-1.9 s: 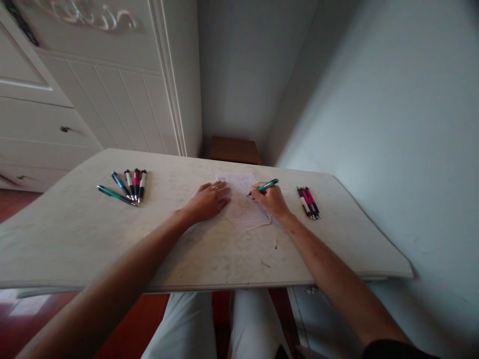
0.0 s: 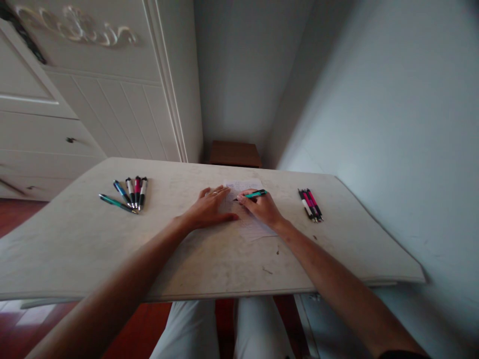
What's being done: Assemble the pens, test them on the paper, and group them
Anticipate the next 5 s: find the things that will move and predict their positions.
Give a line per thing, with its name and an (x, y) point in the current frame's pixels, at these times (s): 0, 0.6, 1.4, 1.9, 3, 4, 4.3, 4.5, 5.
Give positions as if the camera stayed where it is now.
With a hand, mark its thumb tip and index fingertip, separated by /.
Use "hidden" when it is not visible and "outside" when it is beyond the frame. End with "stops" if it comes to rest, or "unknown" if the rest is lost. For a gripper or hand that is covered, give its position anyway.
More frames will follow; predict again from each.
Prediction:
green pen with black grip: (251, 195) (251, 197) (274, 180) (274, 179) (289, 174) (320, 199) (319, 200) (322, 202) (324, 204)
right hand: (239, 197)/(237, 201) (238, 199)/(236, 201) (267, 177)/(277, 169) (269, 177)/(282, 165) (290, 172)/(286, 176) (319, 199)/(318, 198) (321, 199)/(316, 200) (324, 198)/(318, 200) (319, 199)/(317, 193)

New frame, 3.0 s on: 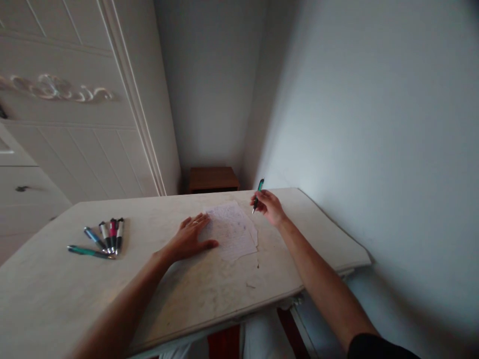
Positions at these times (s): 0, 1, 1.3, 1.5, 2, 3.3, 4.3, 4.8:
green pen with black grip: (257, 195) (289, 210) (289, 212) (292, 213) (294, 214) (304, 220) (298, 215) (293, 214)
right hand: (257, 194)/(256, 197) (288, 211)/(288, 210) (290, 211)/(287, 212) (292, 209)/(289, 212) (289, 211)/(287, 206) (301, 220)/(305, 223) (300, 211)/(297, 214) (295, 213)/(292, 216)

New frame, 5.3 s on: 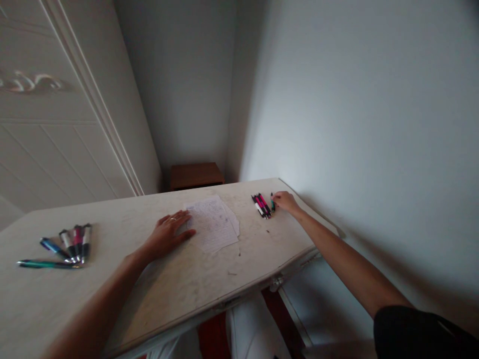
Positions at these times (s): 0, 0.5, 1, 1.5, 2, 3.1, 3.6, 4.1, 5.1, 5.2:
white pen barrel with black clicker: (87, 235) (87, 235) (87, 235) (87, 235) (87, 235) (116, 208) (186, 209) (193, 211) stops
black pen grip section: (85, 250) (85, 250) (85, 250) (85, 250) (85, 250) (121, 229) (206, 215) (208, 206) (213, 204) (212, 205)
small silver pen tip: hidden hidden hidden hidden hidden (126, 239) (174, 221) (217, 205) hidden hidden
right hand: (273, 199)/(272, 201) (270, 202)/(267, 201) (269, 201)/(264, 200) (259, 195)/(254, 195) (207, 206)/(212, 216) (208, 213)/(212, 223) (207, 210)/(208, 216) (219, 196)/(221, 214) (219, 198)/(226, 210) (219, 198)/(226, 210)

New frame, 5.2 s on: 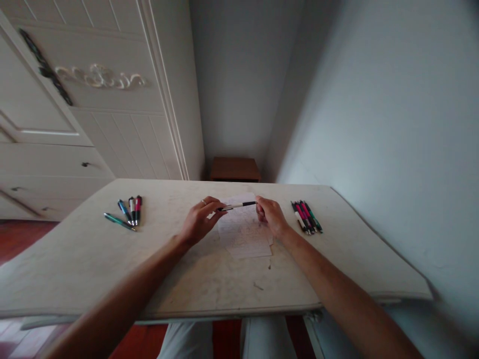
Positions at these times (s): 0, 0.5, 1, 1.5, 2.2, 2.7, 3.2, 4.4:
left hand: (226, 213)/(226, 208) (219, 203)/(222, 203) (223, 206)/(219, 200) (213, 197)/(214, 214) (213, 195)/(212, 213) (214, 195)/(211, 215) (214, 195)/(211, 212) (211, 194)/(205, 213)
right hand: (256, 197)/(261, 211) (254, 197)/(251, 210) (256, 195)/(251, 207) (255, 197)/(252, 206) (251, 202)/(248, 201) (251, 204)/(248, 201) (252, 201)/(251, 196) (253, 203)/(252, 202)

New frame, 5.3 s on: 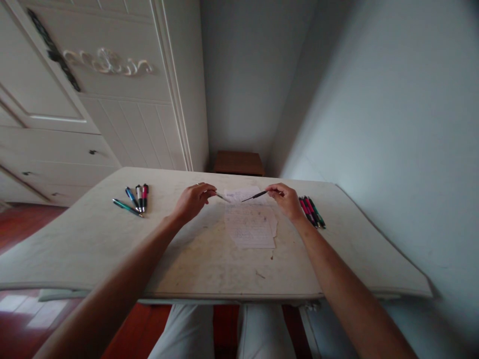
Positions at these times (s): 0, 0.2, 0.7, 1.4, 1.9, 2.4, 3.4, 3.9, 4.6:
white pen barrel with black clicker: (222, 197) (222, 199) (220, 199) hidden hidden (220, 210) stops
black pen grip section: (259, 194) (260, 194) (264, 192) (259, 194) (257, 194) (259, 202) (254, 195) (241, 200) (244, 201)
thin ink refill: (247, 199) (247, 199) (250, 198) (244, 200) (241, 197) (237, 201) (234, 201) hidden hidden
small silver pen tip: (268, 190) (269, 190) (272, 188) (268, 190) hidden hidden (263, 194) (251, 197) (252, 200)
left hand: (216, 192)/(217, 193) (214, 193)/(218, 193) (215, 197)/(218, 197) (235, 205)/(236, 201) (234, 199)/(235, 201) (227, 197)/(227, 200) (225, 197)/(225, 200) (240, 206)/(239, 199) (239, 204)/(239, 203)
right hand: (268, 191)/(266, 191) (270, 190)/(266, 190) (275, 187)/(271, 187) (271, 191)/(266, 192) (269, 192)/(260, 193) (268, 196)/(260, 199) (265, 193)/(260, 192) (252, 195)/(250, 196) (252, 195)/(253, 210)

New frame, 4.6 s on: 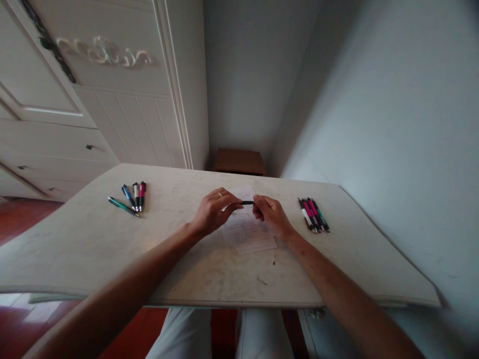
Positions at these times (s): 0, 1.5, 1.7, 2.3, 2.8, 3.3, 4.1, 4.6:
black pen grip section: (246, 202) (239, 203) (236, 212) (238, 216) stops
left hand: (242, 206)/(241, 204) (235, 200)/(233, 203) (235, 208)/(235, 209) (236, 217)/(233, 213) (212, 192)/(222, 193) (212, 196)/(217, 202) (236, 210)/(238, 211) (224, 205)/(225, 208)
right hand: (256, 196)/(255, 212) (257, 200)/(256, 200) (264, 198)/(257, 199) (263, 204)/(255, 202) (278, 185)/(274, 201) (272, 188)/(277, 209) (257, 200)/(256, 213) (254, 203)/(257, 217)

